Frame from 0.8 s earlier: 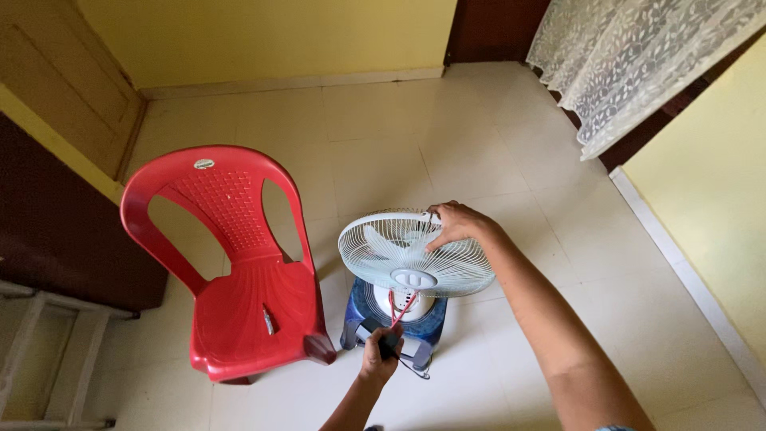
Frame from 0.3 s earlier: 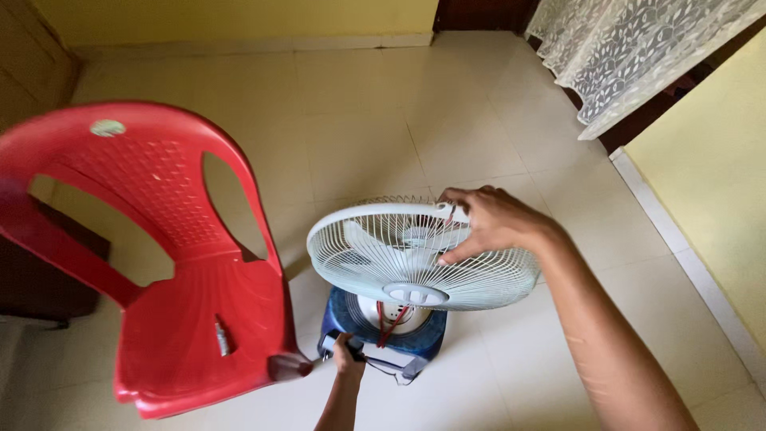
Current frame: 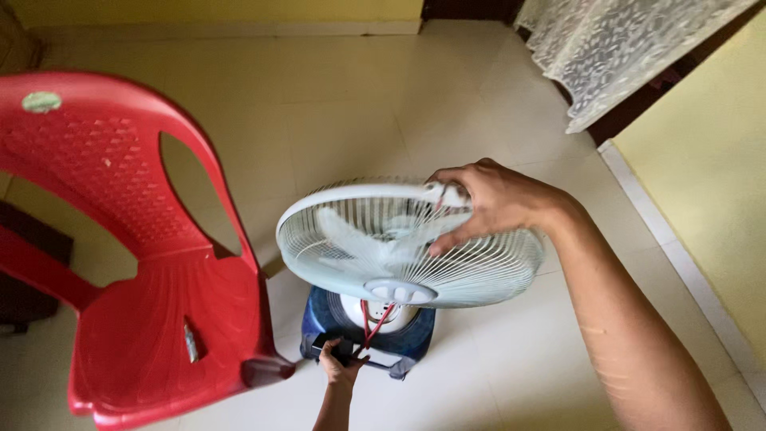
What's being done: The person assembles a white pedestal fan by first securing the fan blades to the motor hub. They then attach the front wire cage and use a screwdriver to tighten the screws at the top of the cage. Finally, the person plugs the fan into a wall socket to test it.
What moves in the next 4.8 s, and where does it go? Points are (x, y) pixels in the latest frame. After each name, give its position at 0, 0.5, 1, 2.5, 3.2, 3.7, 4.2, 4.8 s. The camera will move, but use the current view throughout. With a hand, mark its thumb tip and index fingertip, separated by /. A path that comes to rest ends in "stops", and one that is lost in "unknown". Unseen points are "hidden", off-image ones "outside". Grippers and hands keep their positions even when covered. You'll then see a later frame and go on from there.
white caged fan: (407, 249) (400, 253) (405, 260) (738, 218) outside outside outside outside
blue plastic stool: (366, 334) (366, 334) (383, 342) (539, 320) (590, 292) (618, 279) (629, 266) (707, 241)
black power adapter: (339, 351) (357, 344) (355, 324) (539, 300) (580, 287) (593, 277) (602, 262) (700, 266)
left hand: (337, 338)/(344, 335) (344, 329)/(354, 329) (330, 311)/(361, 301) (532, 275)/(552, 280) (581, 267)/(588, 274) (594, 255)/(598, 268) (614, 249)/(610, 258) (683, 305)/(679, 290)
right hand: (445, 242)/(431, 193) (427, 231)/(421, 224) (424, 240)/(420, 243) (576, 212)/(572, 224) (639, 224)/(634, 238) (645, 222)/(640, 238) (684, 206)/(675, 224) (720, 260)/(747, 249)

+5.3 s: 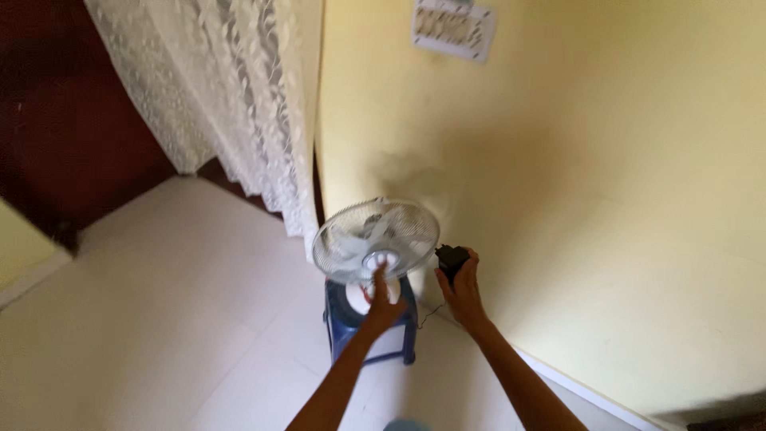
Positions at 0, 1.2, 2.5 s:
black power adapter: (452, 261) (446, 89) (463, 86)
left hand: (405, 302)/(388, 265) (350, 301)/(362, 257) (327, 304)/(301, 274)
right hand: (437, 274)/(459, 250) (431, 101)/(468, 91) (433, 103)/(443, 77)

